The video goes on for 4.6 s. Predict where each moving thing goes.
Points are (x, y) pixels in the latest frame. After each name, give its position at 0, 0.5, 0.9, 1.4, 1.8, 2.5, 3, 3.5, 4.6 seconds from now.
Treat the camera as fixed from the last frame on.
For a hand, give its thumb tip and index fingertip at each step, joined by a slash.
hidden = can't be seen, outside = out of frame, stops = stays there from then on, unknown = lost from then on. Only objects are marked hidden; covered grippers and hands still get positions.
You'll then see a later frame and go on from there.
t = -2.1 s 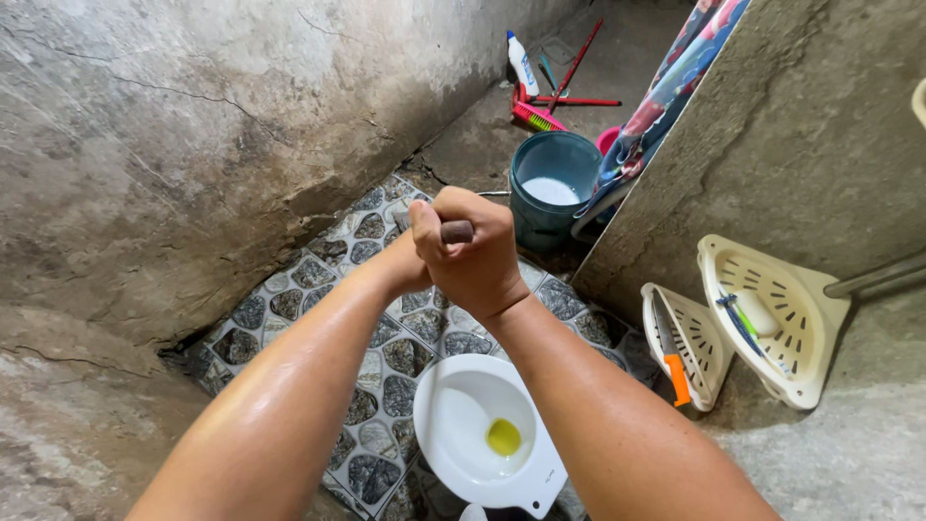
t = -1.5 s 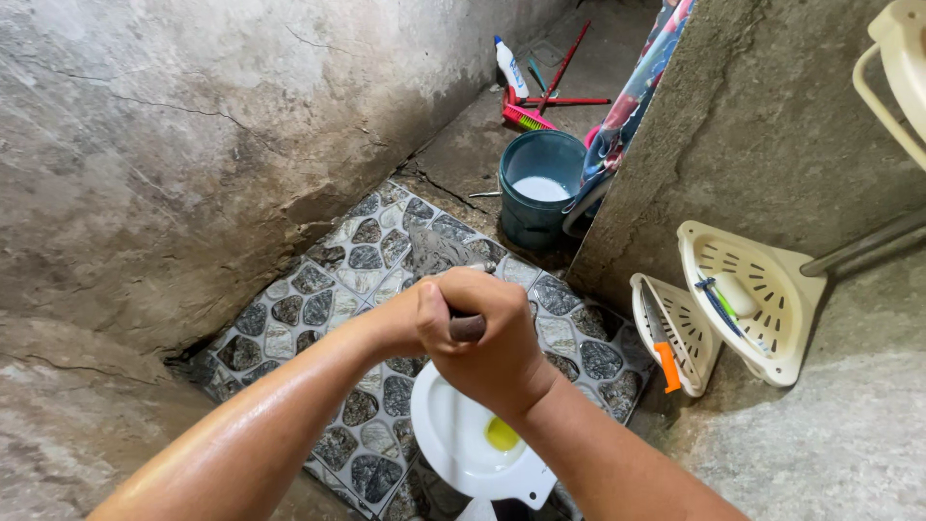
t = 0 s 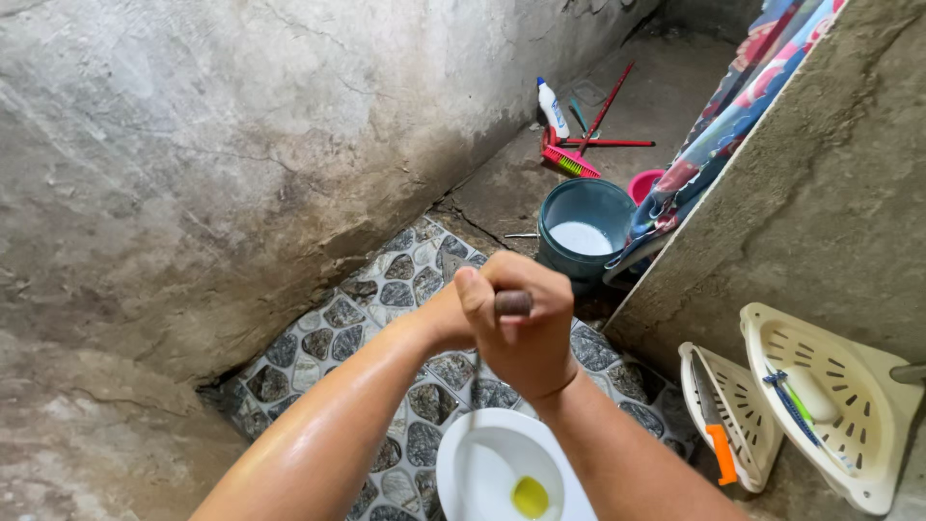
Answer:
string mop with a brown-gripped metal handle: (499, 304) (508, 425) (490, 387) (446, 299) (430, 239) (313, 253) (291, 283) (344, 290) (346, 282)
left hand: (524, 322)/(515, 320) (521, 426)/(506, 405) (505, 389)/(500, 369) (443, 311)/(457, 281) (432, 252)/(421, 203) (267, 215)/(290, 207) (205, 203)/(225, 172) (190, 120)/(214, 124) (225, 138)/(244, 192)
right hand: (463, 271)/(478, 299) (455, 461)/(490, 470) (436, 412)/(457, 418) (432, 278)/(444, 288) (402, 240)/(403, 231) (282, 270)/(283, 274) (267, 303)/(294, 303) (303, 275)/(326, 284) (337, 305)/(355, 310)

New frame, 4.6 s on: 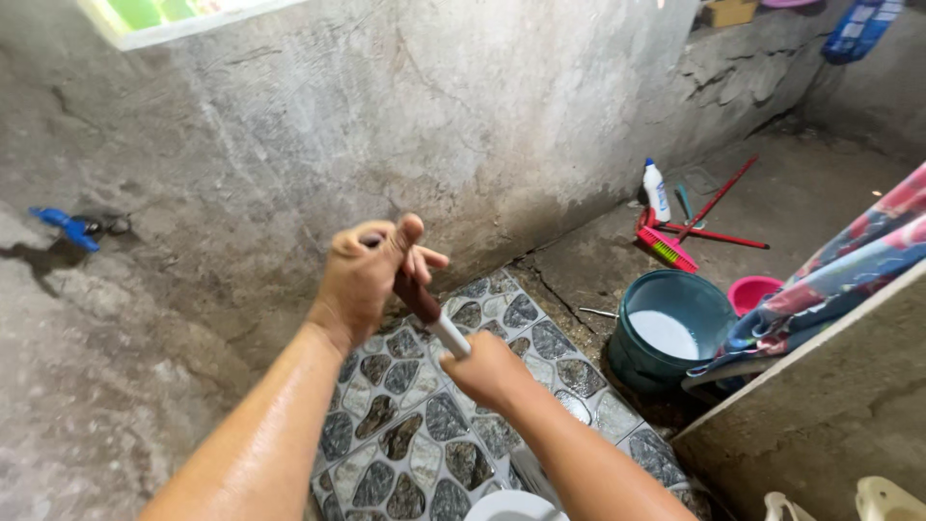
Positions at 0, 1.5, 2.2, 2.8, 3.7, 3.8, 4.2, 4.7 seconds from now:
string mop with a brown-gripped metal handle: (463, 352) (471, 264) (577, 360) (516, 288) (549, 327) (548, 320) (509, 248) (476, 224)
left hand: (411, 223)/(409, 264) (477, 170)/(469, 204) (602, 218)/(584, 259) (527, 248)/(507, 281) (522, 204)/(514, 244) (516, 199)/(512, 240) (490, 125)/(482, 170) (484, 187)/(475, 206)
right hand: (441, 362)/(454, 368) (442, 266)/(455, 274) (532, 341)/(536, 357) (495, 292)/(493, 291) (520, 331)/(532, 335) (518, 327)/(528, 332) (491, 251)/(496, 257) (445, 234)/(450, 229)

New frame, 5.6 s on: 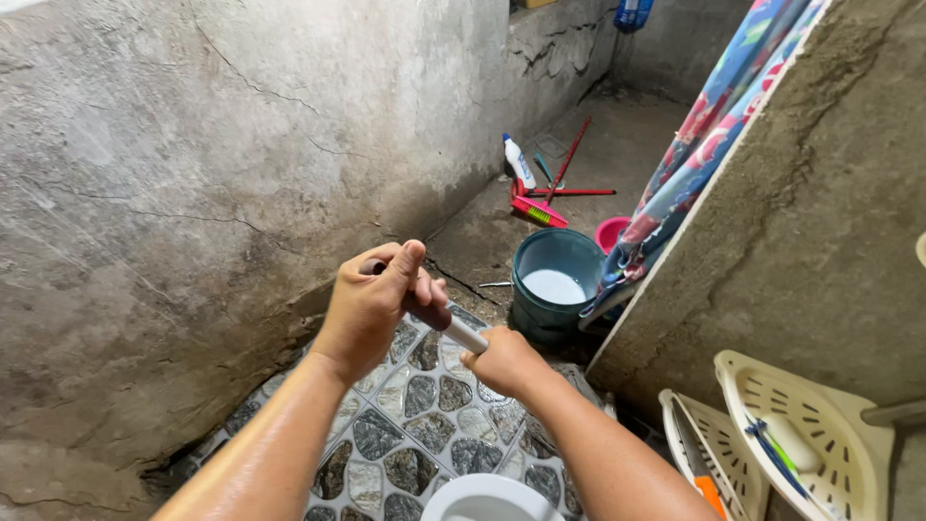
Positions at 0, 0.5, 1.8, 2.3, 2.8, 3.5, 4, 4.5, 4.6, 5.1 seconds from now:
string mop with a brown-gripped metal handle: (480, 346) (429, 312) (529, 400) (436, 344) (359, 308) (450, 383) (472, 388) (377, 319) (359, 310) (400, 355)
left hand: (414, 241)/(418, 282) (374, 181)/(378, 223) (477, 277)/(473, 314) (368, 198)/(366, 241) (328, 187)/(319, 230) (378, 271)/(374, 306) (410, 262)/(404, 302) (306, 186)/(298, 232) (289, 185)/(283, 230) (312, 242)/(314, 276)
right hand: (460, 355)/(471, 352) (410, 306)/(422, 310) (507, 398)/(523, 409) (417, 337)/(427, 345) (339, 301)/(354, 315) (432, 388)/(456, 401) (453, 383)/(469, 394) (364, 312)/(379, 321) (343, 307)/(360, 314) (388, 364)/(406, 371)

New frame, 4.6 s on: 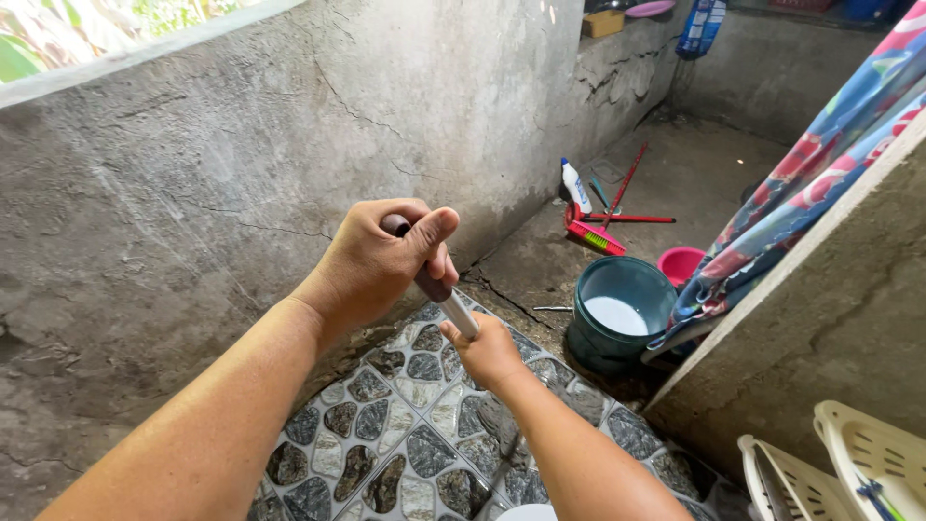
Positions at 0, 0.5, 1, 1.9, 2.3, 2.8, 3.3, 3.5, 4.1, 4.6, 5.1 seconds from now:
string mop with a brown-gripped metal handle: (472, 333) (504, 380) (647, 460) (489, 367) (571, 376) (676, 468) (577, 405) (527, 376) (483, 363) (508, 370) (331, 389)
left hand: (454, 219)/(439, 258) (461, 270)/(455, 301) (614, 353)/(605, 382) (434, 267)/(436, 299) (535, 274)/(531, 304) (649, 362)/(649, 393) (590, 249)/(570, 299) (575, 244)/(550, 292) (483, 243)/(475, 277) (457, 235)/(458, 280) (280, 236)/(276, 296)
right hand: (440, 326)/(452, 334) (475, 385)/(489, 393) (609, 454)/(625, 467) (457, 360)/(463, 361) (529, 379)/(543, 391) (631, 454)/(639, 462) (535, 383)/(539, 394) (491, 354)/(496, 371) (451, 365)/(474, 377) (488, 366)/(507, 382) (322, 383)/(337, 399)

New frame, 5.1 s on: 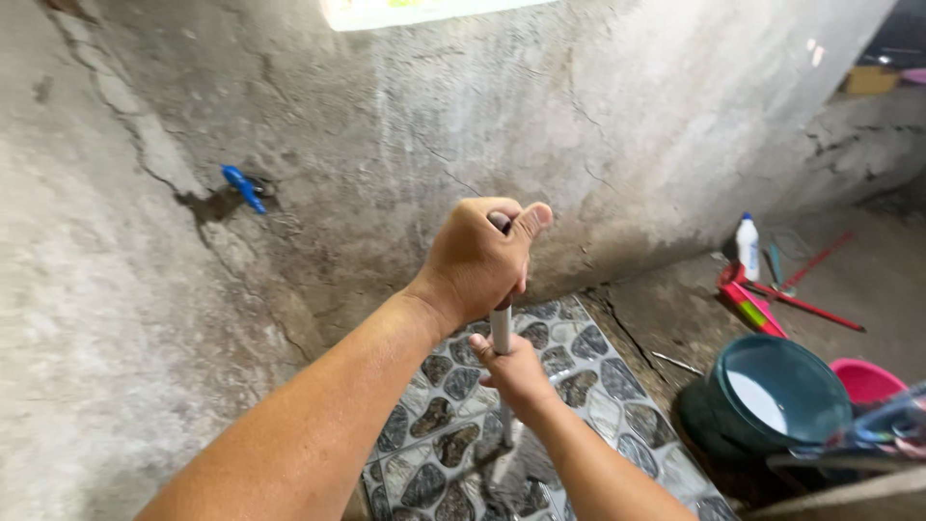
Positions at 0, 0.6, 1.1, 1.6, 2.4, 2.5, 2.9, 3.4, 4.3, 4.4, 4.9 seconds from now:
string mop with a brown-gripped metal handle: (502, 349) (477, 347) (635, 385) (519, 384) (494, 398) (529, 389) (640, 376) (524, 450) (589, 453) (616, 435) (622, 409)
left hand: (551, 207)/(523, 257) (519, 218)/(507, 256) (655, 264)/(639, 310) (518, 242)/(504, 303) (496, 296)/(489, 346) (527, 283)/(521, 332) (646, 276)/(651, 299) (506, 312)/(511, 378) (657, 331)/(629, 382) (686, 320)/(662, 373) (643, 308)/(639, 366)
right hand: (473, 335)/(478, 355) (440, 354)/(462, 365) (582, 399)/(600, 401) (472, 375)/(487, 383) (457, 412)/(467, 398) (491, 410)/(501, 398) (585, 399)/(593, 392) (468, 443)/(467, 448) (530, 461)/(556, 455) (561, 445)/(585, 440) (564, 406)/(585, 413)

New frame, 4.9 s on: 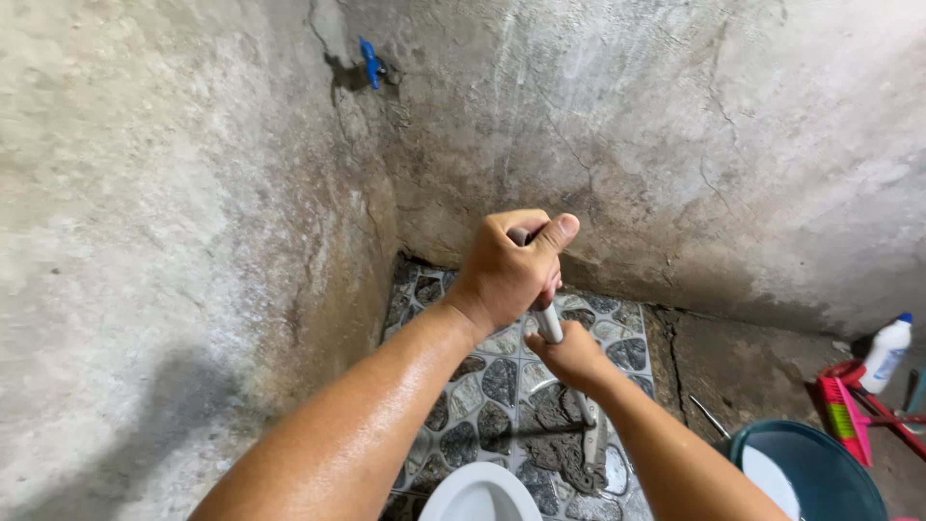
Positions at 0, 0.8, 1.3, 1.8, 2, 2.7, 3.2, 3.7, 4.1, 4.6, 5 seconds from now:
string mop with a brown-gripped metal handle: (554, 339) (374, 291) (472, 308) (522, 301) (489, 285) (368, 257) (462, 228) (531, 214) (440, 187) (415, 189) (508, 193)
left hand: (574, 219)/(551, 267) (404, 186)/(380, 222) (451, 200)/(438, 233) (518, 210)/(500, 251) (488, 177)/(469, 221) (416, 178)/(378, 205) (492, 124)/(473, 164) (554, 105)/(530, 142) (465, 66)/(441, 99) (442, 84)/(419, 112) (527, 88)/(505, 116)
right hand: (528, 338)/(543, 356) (355, 297)/(360, 292) (458, 329)/(473, 328) (489, 303)/(497, 312) (461, 285)/(465, 295) (355, 243)/(363, 230) (436, 247)/(438, 240) (497, 239)/(515, 252) (421, 209)/(427, 219) (398, 220)/(409, 229) (488, 226)/(501, 230)

